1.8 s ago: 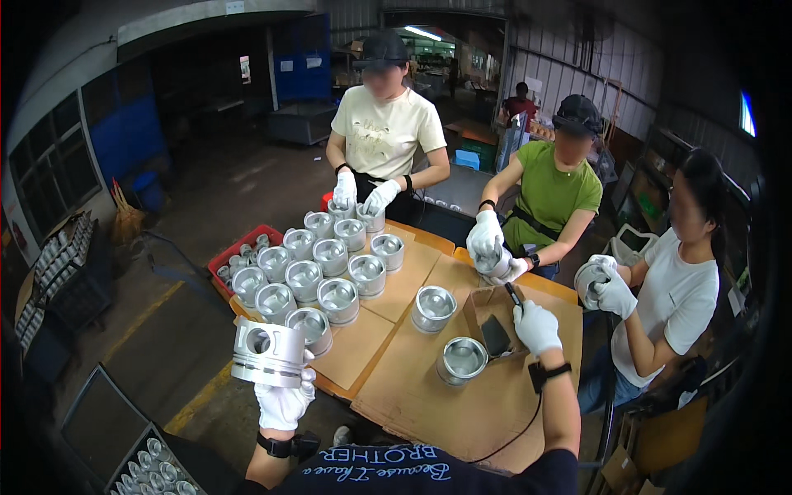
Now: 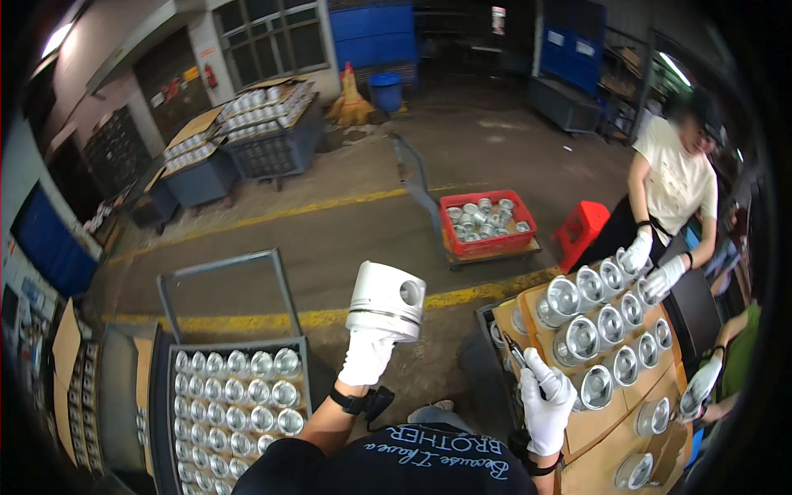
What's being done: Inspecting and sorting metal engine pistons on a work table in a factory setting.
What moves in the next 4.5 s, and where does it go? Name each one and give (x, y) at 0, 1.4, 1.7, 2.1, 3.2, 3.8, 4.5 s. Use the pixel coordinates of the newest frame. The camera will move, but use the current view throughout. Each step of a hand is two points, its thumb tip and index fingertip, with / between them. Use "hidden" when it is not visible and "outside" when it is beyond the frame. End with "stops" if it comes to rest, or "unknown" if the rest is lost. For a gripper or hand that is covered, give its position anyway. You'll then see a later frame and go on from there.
black marker pen: (516, 353) (535, 287) (521, 265) (519, 246) (604, 484) (662, 459) (662, 459)
left hand: (376, 324)/(376, 302) (510, 218)/(509, 216) (514, 214)/(521, 208) (525, 193)/(534, 180) (561, 332)/(576, 328) (570, 413)/(577, 400) (580, 448)/(589, 432)
right hand: (525, 376)/(531, 352) (530, 258)/(539, 254) (520, 241)/(529, 234) (525, 233)/(535, 216) (600, 494)/(613, 487) (629, 469)/(634, 470) (635, 412)/(636, 408)

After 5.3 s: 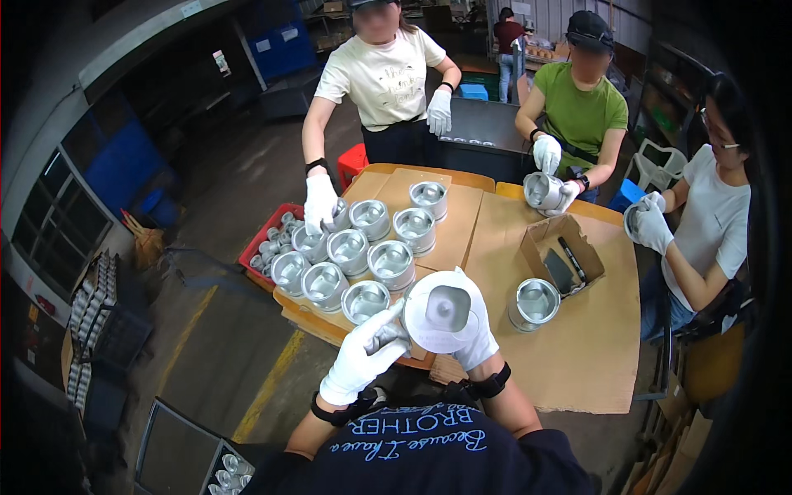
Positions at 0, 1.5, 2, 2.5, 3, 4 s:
silver metal piston: (443, 311) (374, 279) (371, 290) (374, 306) (413, 315) (396, 282)
left hand: (402, 350)/(399, 306) (369, 302)/(329, 249) (380, 311)/(358, 256) (367, 326)/(342, 266) (411, 359)/(382, 273) (384, 312)/(414, 251)
right hand: (459, 273)/(430, 278) (377, 320)/(408, 268) (399, 329)/(391, 290) (383, 313)/(413, 262) (427, 328)/(429, 301) (400, 318)/(414, 254)

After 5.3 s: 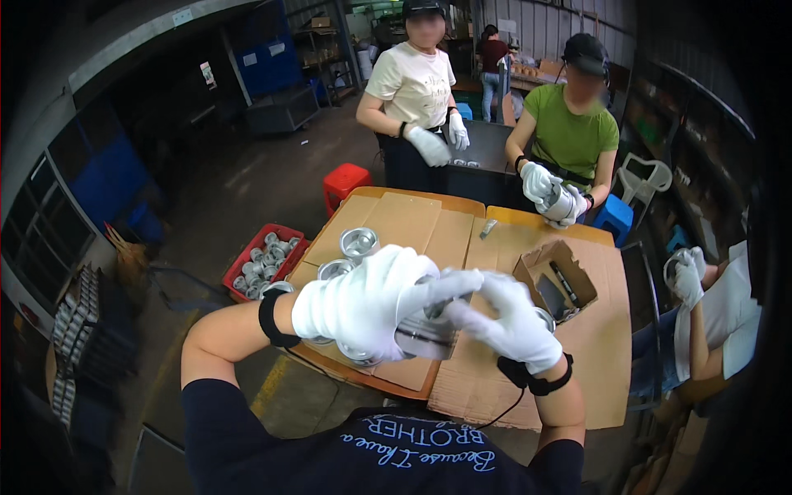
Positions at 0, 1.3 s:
silver metal piston: (424, 322) (376, 205)
left hand: (404, 347)/(466, 278) (378, 371)/(379, 338)
right hand: (452, 319)/(452, 280) (521, 257)/(523, 245)

